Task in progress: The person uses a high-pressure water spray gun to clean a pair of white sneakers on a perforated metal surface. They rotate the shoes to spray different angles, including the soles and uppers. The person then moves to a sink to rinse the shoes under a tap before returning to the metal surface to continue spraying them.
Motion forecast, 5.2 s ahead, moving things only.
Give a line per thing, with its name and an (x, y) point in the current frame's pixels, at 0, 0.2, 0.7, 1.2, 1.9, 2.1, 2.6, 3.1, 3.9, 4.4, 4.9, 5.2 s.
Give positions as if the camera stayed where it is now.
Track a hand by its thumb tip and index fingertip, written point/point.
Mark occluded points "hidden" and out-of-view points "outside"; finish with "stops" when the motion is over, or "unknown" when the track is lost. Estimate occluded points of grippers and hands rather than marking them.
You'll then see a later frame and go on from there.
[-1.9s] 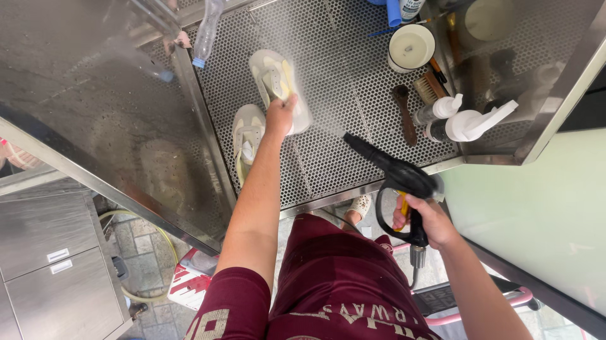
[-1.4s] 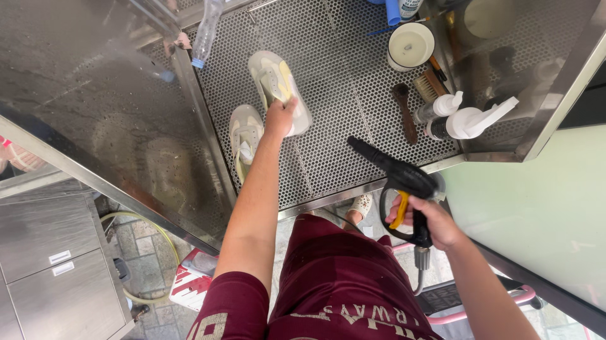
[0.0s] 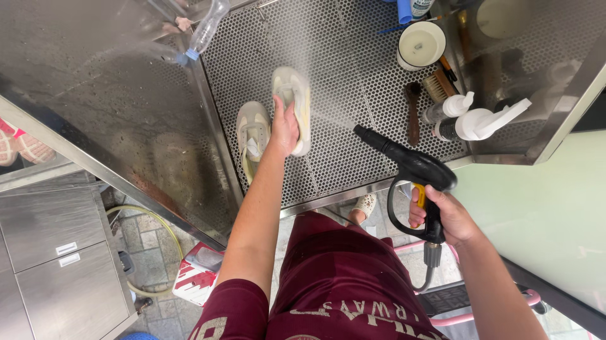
black spray gun with yellow trigger: (420, 166) (417, 169) (422, 165) (424, 173) (414, 178) (415, 176) (434, 171) (429, 162) (427, 165) (431, 156) (425, 157) (442, 152)
left hand: (272, 97)/(302, 96) (274, 97)/(301, 97) (271, 97)/(300, 98) (294, 124)/(292, 124) (274, 98)/(286, 96) (273, 84)/(287, 81) (275, 91)/(284, 87) (261, 84)/(283, 83) (247, 82)/(283, 82) (247, 82)/(285, 81) (250, 81)/(290, 85) (284, 90)/(293, 88)
right hand: (431, 186)/(417, 199) (426, 189)/(412, 201) (432, 186)/(419, 197) (430, 195)/(410, 194) (422, 199)/(402, 203) (426, 196)/(406, 202) (451, 192)/(429, 202) (444, 180)/(423, 192) (442, 184)/(422, 195) (446, 175)/(423, 187) (438, 174)/(418, 187) (447, 177)/(424, 177)

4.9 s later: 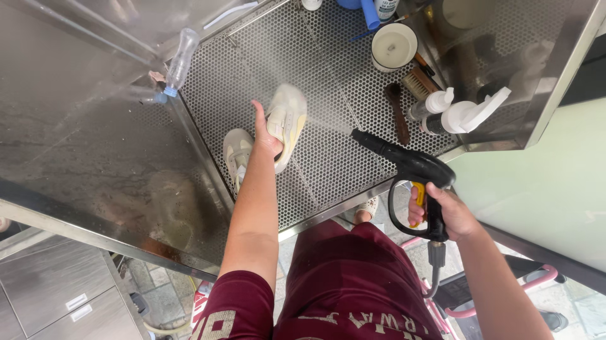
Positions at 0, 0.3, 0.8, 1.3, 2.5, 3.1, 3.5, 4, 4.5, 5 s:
white and yellow sneaker: (287, 125) (290, 124) (282, 122) (285, 126) (287, 107) (288, 108) (288, 112) (287, 112) (273, 111) (274, 112)
black spray gun with yellow trigger: (419, 167) (435, 161) (425, 183) (415, 177) (411, 193) (417, 192) (423, 191) (411, 188) (421, 189) (409, 187)
left hand: (249, 102)/(287, 105) (282, 109)/(290, 107) (305, 122)/(299, 111) (309, 129)/(302, 118) (304, 107)/(305, 104) (304, 107)/(304, 104) (310, 120)/(302, 113) (315, 131)/(300, 121) (282, 107)/(282, 107) (266, 100)/(279, 107)
right hand: (432, 183)/(415, 197) (441, 185)/(420, 187) (423, 211)/(417, 214) (411, 202)/(410, 204) (406, 220)/(404, 223) (412, 222)/(412, 223) (417, 220)/(416, 220) (410, 217)/(401, 214) (429, 212)/(417, 220) (414, 209)/(410, 218)

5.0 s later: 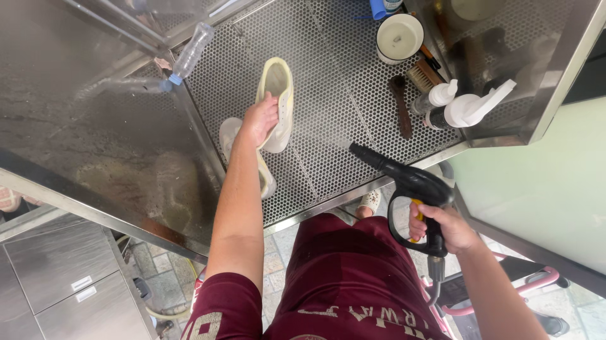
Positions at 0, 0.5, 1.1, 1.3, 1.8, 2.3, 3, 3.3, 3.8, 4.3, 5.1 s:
white and yellow sneaker: (276, 104) (274, 104) (282, 104) (283, 102) (290, 94) (310, 109) (319, 134) (314, 138) stops
black spray gun with yellow trigger: (417, 183) (429, 176) (423, 179) (425, 181) (419, 190) (416, 176) (384, 155) (373, 150) (383, 154) stops
left hand: (269, 92)/(282, 99) (287, 108)/(285, 97) (287, 142)/(261, 108) (286, 145)/(277, 104) (294, 101)/(275, 94) (310, 120)/(292, 95) (332, 153)/(327, 114) (331, 159)/(335, 123) (336, 159)/(335, 132) stops
right hand: (422, 206)/(417, 215) (433, 199)/(422, 207) (418, 205)/(410, 201) (420, 206)/(413, 202) (414, 216)/(408, 213) (413, 201)/(404, 199) (376, 175)/(382, 191) (371, 167)/(373, 178) (387, 170)/(390, 179) (383, 170)/(389, 180) (381, 170)/(386, 179)

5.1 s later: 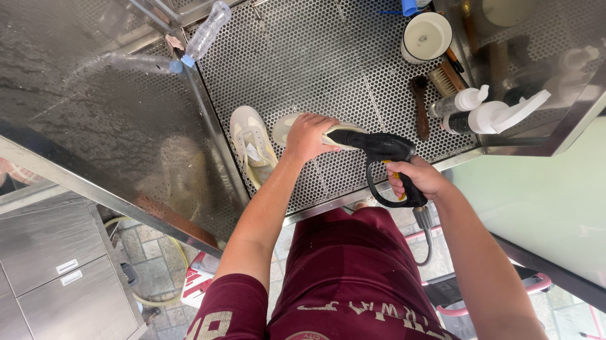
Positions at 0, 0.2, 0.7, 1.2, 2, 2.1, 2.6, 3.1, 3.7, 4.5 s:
white and yellow sneaker: (316, 132) (316, 132) (316, 132) (316, 132) (310, 129) (304, 120) (273, 48) (279, 48) (287, 65) (294, 67)
black spray gun with yellow trigger: (387, 147) (387, 147) (387, 147) (386, 146) (417, 159) (417, 159) (407, 161) (403, 158) (397, 147) (398, 141)
left hand: (339, 152)/(337, 124) (339, 152)/(337, 124) (339, 152)/(338, 125) (339, 151)/(336, 124) (307, 118)/(303, 107) (298, 105)/(293, 97) (261, 50)/(263, 40) (266, 68)/(267, 58) (288, 91)/(282, 71) (295, 94)/(293, 84)
right hand: (387, 164)/(392, 174) (388, 164)/(392, 174) (388, 164)/(392, 174) (387, 163)/(392, 173) (417, 186)/(411, 184) (414, 185)/(410, 183) (401, 184)/(401, 193) (398, 180)/(396, 188) (391, 169)/(392, 180) (388, 163)/(392, 176)

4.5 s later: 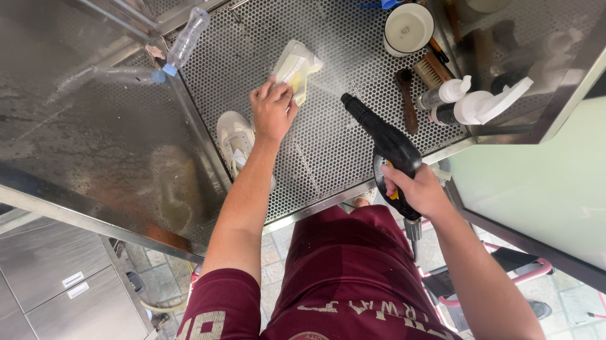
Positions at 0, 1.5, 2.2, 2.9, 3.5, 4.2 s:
white and yellow sneaker: (292, 76) (293, 89) (287, 76) (264, 95) (293, 145) (198, 160)
white and yellow sneaker: (238, 148) (238, 148) (238, 148) (238, 148) (238, 148) (219, 135)
black spray gun with yellow trigger: (394, 147) (408, 172) (412, 181) (407, 180) (410, 189) (395, 178)
left hand: (293, 102)/(291, 92) (284, 94)/(269, 86) (278, 57)/(270, 65) (235, 96)/(261, 90) (306, 165)/(296, 145) (228, 153)/(224, 134)
right hand: (384, 168)/(389, 181) (400, 193)/(400, 197) (404, 204)/(403, 204) (402, 202)/(400, 204) (404, 210)/(402, 210) (389, 200)/(389, 201)

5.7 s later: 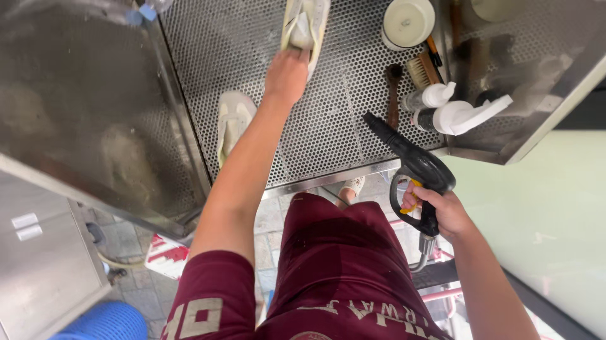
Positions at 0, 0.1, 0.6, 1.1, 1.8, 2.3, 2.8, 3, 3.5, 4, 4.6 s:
white and yellow sneaker: (234, 123) (234, 123) (234, 123) (234, 123) (234, 123) (234, 123) (234, 123) (271, 124) (250, 93) (251, 97) (251, 105)
white and yellow sneaker: (304, 30) (309, 22) (280, 40) (281, 50) (279, 54) (281, 56) (322, 51) stops
black spray gun with yellow trigger: (423, 165) (425, 168) (422, 163) (426, 165) (425, 161) (423, 164) (421, 180) (404, 185) (412, 163) (390, 169) (408, 168)
left hand: (304, 67)/(305, 48) (308, 62)/(306, 62) (308, 44)/(303, 51) (306, 52)/(297, 54) (306, 45)/(297, 50) (303, 58)/(296, 54) (286, 143)/(260, 138) (263, 171)/(261, 170) (276, 91)/(274, 99) (272, 90)/(275, 100) (270, 105)/(274, 112)
right hand: (417, 189)/(409, 190) (418, 190)/(413, 194) (418, 185)/(412, 190) (424, 187)/(416, 193) (422, 181)/(415, 190) (422, 185)/(416, 192) (418, 203)/(409, 201) (401, 207)/(394, 207) (412, 185)/(409, 193) (390, 188)/(389, 198) (411, 192)/(398, 192)

